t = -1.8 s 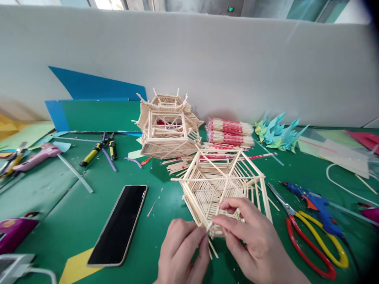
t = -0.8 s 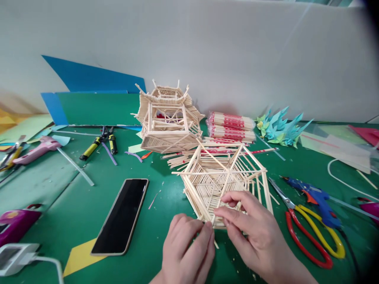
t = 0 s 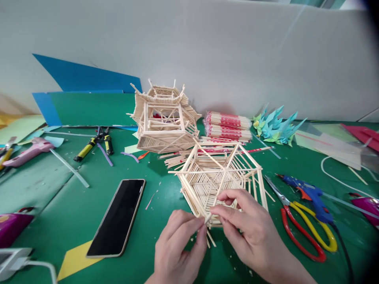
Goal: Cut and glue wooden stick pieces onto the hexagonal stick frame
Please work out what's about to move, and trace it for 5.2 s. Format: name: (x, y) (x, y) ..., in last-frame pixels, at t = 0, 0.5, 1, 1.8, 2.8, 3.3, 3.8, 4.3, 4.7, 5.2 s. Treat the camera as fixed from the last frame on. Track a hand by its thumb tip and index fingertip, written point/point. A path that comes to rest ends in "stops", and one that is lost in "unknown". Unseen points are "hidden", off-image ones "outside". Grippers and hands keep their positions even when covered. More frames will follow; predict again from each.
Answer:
short wooden stick piece: (208, 218) (207, 216) (206, 216) (206, 212) (205, 212) (202, 210) (203, 210) (208, 222) stops
left hand: (201, 226)/(208, 226) (199, 230)/(204, 228) (199, 228)/(204, 225) (199, 223)/(203, 220) (200, 222)/(203, 219) (198, 219)/(200, 219) (199, 220)/(201, 221) (201, 233)/(208, 235) stops
right hand: (228, 219)/(211, 212) (230, 216)/(212, 203) (230, 218)/(213, 206) (315, 210)/(317, 204) (317, 206)/(320, 206) (304, 217)/(303, 215) unknown

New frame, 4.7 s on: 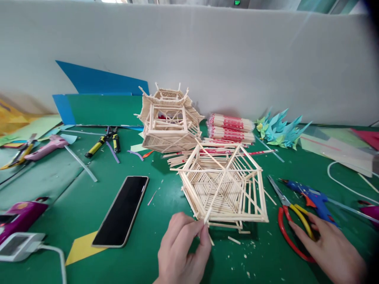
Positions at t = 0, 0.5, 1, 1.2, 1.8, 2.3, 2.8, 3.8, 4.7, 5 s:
short wooden stick piece: (207, 217) (207, 216) (204, 207) (204, 207) (206, 215) (207, 213) (207, 213) (204, 219) stops
left hand: (201, 229)/(207, 232) (201, 227)/(206, 230) (199, 212)/(200, 218) (199, 214)/(200, 219) (200, 226)/(206, 229) (200, 225)/(206, 232) (201, 226)/(207, 234) (196, 233)/(204, 234) (199, 232)/(207, 237) (198, 230)/(206, 232)
right hand: (294, 225)/(304, 216) (263, 213)/(257, 198) (303, 226)/(307, 222) (302, 225)/(304, 221) (303, 224)/(304, 221) (303, 225)/(305, 220) (248, 223)/(237, 210) (222, 219)/(204, 211) (222, 217)/(205, 211) (222, 219)/(203, 208)

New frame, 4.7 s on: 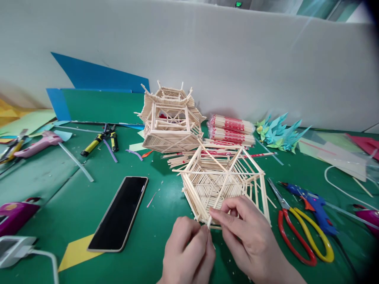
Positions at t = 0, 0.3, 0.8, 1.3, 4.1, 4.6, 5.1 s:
scissors with red and yellow handles: (288, 211) (288, 211) (288, 211) (288, 211) hidden hidden (271, 253)
left hand: (202, 236)/(211, 242) (201, 235)/(210, 237) (204, 237)/(210, 226) (202, 237)/(211, 229) (204, 232)/(212, 231) (203, 232)/(209, 235) (204, 223)/(205, 220)
right hand: (228, 222)/(210, 215) (227, 224)/(208, 213) (237, 218)/(220, 203) (230, 223)/(213, 218) unknown

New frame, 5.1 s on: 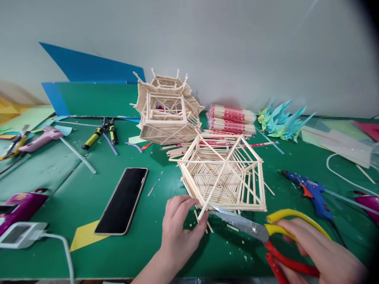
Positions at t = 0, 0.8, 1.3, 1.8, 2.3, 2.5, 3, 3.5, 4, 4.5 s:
scissors with red and yellow handles: (265, 235) (263, 235) (262, 233) (263, 230) (262, 226) (262, 225) (260, 225) (261, 228) (257, 227) (256, 217)
short wooden stick piece: (202, 213) (204, 206) (203, 204) (204, 204) (204, 204) (203, 203) (202, 200) stops
left hand: (201, 209)/(201, 206) (196, 211)/(203, 216) (194, 210)/(202, 212) (195, 209)/(204, 210) (194, 209)/(202, 209) (194, 207)/(202, 210) (191, 205)/(200, 206) (191, 202)/(199, 203) stops
right hand: (283, 250)/(277, 224) (284, 252)/(275, 224) (285, 250)/(274, 223) (286, 249)/(271, 219) (279, 239)/(269, 219) (279, 239)/(268, 219) (273, 240)/(270, 222) (273, 243)/(270, 222) (264, 240)/(269, 222) (264, 225)/(274, 214)

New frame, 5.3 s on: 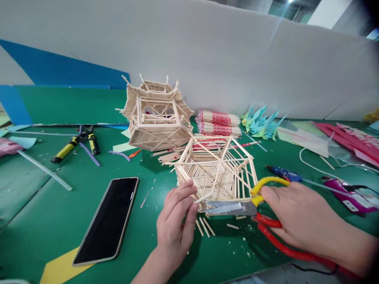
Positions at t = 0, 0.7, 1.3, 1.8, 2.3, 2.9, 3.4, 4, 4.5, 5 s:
scissors with red and yellow handles: (253, 208) (255, 219) (251, 224) (257, 208) (263, 211) (265, 212) (268, 209) (267, 206) (271, 210) (271, 211)
short wooden stick piece: (201, 199) (202, 199) (203, 199) (213, 198) (216, 189) stops
hexagonal wooden stick frame: (216, 174) (216, 174) (216, 174) (221, 170) (224, 167) stops
left hand: (193, 205)/(200, 205) (193, 205)/(200, 205) (193, 205)/(200, 206) (205, 205)/(214, 203) (207, 196)/(215, 194) stops
right hand: (262, 215)/(266, 205) (264, 232)/(266, 222) (257, 237)/(262, 223) (265, 214)/(267, 206) (266, 218)/(271, 205) (267, 219)/(276, 210) (273, 212)/(282, 209) (273, 204)/(282, 208) (272, 216)/(286, 212) (281, 216)/(287, 212)

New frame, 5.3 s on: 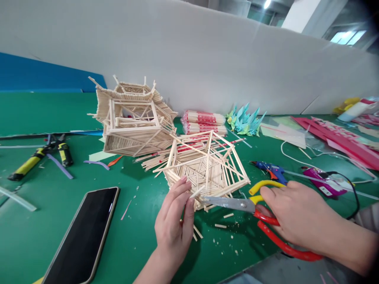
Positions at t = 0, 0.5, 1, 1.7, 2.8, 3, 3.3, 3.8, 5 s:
scissors with red and yellow handles: (253, 206) (247, 205) (248, 205) (251, 205) (250, 202) (250, 202) (247, 202) (245, 200) (249, 205)
right hand: (261, 202)/(268, 206) (258, 212)/(262, 207) (260, 203)/(263, 205) (255, 211)/(263, 204) unknown

